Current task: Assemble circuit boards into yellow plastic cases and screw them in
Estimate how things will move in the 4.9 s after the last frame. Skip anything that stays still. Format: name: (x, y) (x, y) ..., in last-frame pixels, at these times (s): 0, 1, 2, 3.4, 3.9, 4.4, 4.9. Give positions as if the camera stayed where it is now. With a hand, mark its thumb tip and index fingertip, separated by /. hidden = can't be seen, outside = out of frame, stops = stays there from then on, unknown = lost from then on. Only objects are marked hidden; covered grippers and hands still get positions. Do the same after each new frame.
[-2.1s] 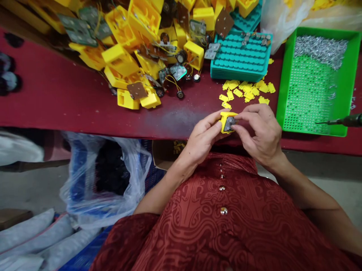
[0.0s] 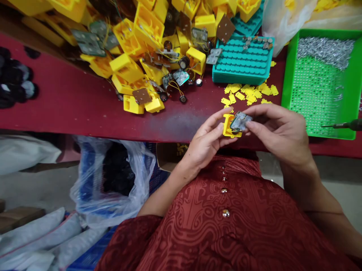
gray circuit board: (240, 122) (240, 126) (231, 140) (234, 130) (232, 130) stops
left hand: (229, 122)/(230, 109) (239, 132)/(229, 109) (227, 125)/(234, 117) (236, 141)/(231, 116) (241, 139)/(231, 114) (238, 138)/(229, 112) (237, 133)/(229, 111)
right hand: (242, 124)/(238, 116) (239, 129)/(239, 126) (238, 145)/(235, 146) (240, 128)/(240, 131) (239, 128)/(236, 131) stops

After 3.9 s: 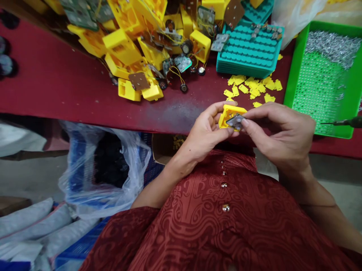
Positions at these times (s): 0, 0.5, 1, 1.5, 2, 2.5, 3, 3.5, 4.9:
yellow plastic case: (231, 117) (230, 116) (230, 115) (231, 117) (227, 119) (225, 123) (224, 123) (221, 122) (241, 119)
gray circuit board: (236, 121) (236, 120) (235, 120) (233, 122) (230, 121) (225, 124) (225, 123) (222, 122) (241, 119)
left hand: (244, 131)/(235, 106) (241, 130)/(233, 104) (240, 125)/(233, 102) (240, 133)/(237, 106) (234, 121)/(232, 109) (229, 123)/(230, 110) (227, 120)/(228, 112) (226, 119)/(225, 109) (243, 117)/(246, 107)
right hand: (243, 119)/(240, 123) (242, 118)/(240, 119) (241, 118)/(238, 120) (240, 119)/(233, 123) (235, 120)/(230, 112) (234, 119)/(228, 119) (230, 119)/(227, 120) (229, 119)/(225, 119) unknown

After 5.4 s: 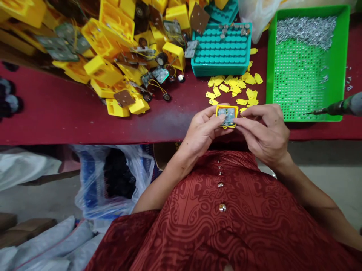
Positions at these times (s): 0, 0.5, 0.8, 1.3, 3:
yellow plastic case: (227, 117) (223, 116) (219, 116) (222, 123) (230, 121)
gray circuit board: (227, 117) (224, 116) (220, 117) (222, 124) (230, 121)
electric screwdriver: (350, 106) (350, 106) (350, 106) (350, 106) outside
left hand: (230, 114)/(230, 108) (225, 115)/(226, 109) (221, 113)/(223, 110) (225, 120)/(227, 113) (241, 120)/(236, 111)
right hand: (236, 124)/(232, 121) (227, 120)/(230, 121) (227, 119)/(222, 112) (223, 130)/(226, 121) outside

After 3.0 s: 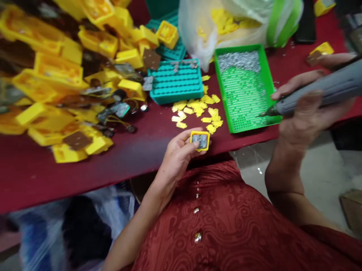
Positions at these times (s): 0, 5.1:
yellow plastic case: (200, 141) (170, 129)
electric screwdriver: (325, 90) (295, 112)
left hand: (208, 139)/(204, 129) (168, 126)/(173, 119)
right hand: (320, 90)/(317, 53) (206, 75)/(205, 72)

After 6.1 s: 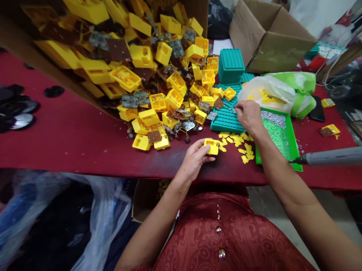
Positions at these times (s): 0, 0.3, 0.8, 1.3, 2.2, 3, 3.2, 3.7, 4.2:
yellow plastic case: (212, 147) (213, 147) (212, 151) (216, 155) (217, 146) (212, 145) (211, 148) (213, 150) (214, 146)
button cell battery: hidden hidden (220, 145) (219, 154) hidden hidden hidden hidden hidden
left hand: (215, 145)/(212, 141) (215, 149)/(212, 140) (216, 155)/(211, 145) (220, 160)/(217, 148) (219, 150)/(219, 140) (217, 144)/(210, 139) (217, 145)/(210, 141) (215, 146)/(212, 142) (214, 146)/(213, 139)
right hand: (237, 109)/(233, 109) (234, 110)/(234, 111) (222, 145)/(220, 145) (222, 153)/(218, 155) (220, 145)/(219, 145) (249, 113)/(244, 113) (246, 114)/(243, 115) (242, 114)/(242, 115) (224, 139)/(223, 140)

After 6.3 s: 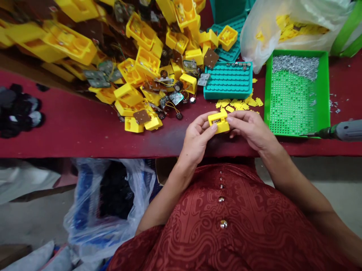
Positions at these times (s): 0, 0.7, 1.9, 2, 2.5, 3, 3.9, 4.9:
yellow plastic case: (219, 123) (219, 122) (200, 128) (199, 127) (205, 126) (213, 125) (211, 128) (225, 127)
yellow battery cover: hidden hidden (221, 121) (221, 123) (222, 125) (214, 123) (209, 123) (224, 124)
button cell battery: (214, 121) (214, 121) (195, 125) (194, 125) (201, 124) hidden hidden hidden
button cell battery: (218, 120) (218, 120) (199, 124) (198, 124) (204, 124) hidden hidden hidden
left hand: (223, 124)/(217, 114) (223, 124)/(217, 113) (204, 128)/(199, 118) (204, 128)/(198, 117) (209, 126)/(203, 115) (215, 127)/(211, 116) (212, 124)/(209, 118) (234, 129)/(224, 118)
right hand: (219, 122)/(223, 123) (214, 130)/(220, 133) (223, 121)/(223, 122) (223, 122)/(223, 121) (221, 122)/(222, 121) (217, 121)/(217, 122) (212, 121)/(218, 121) outside

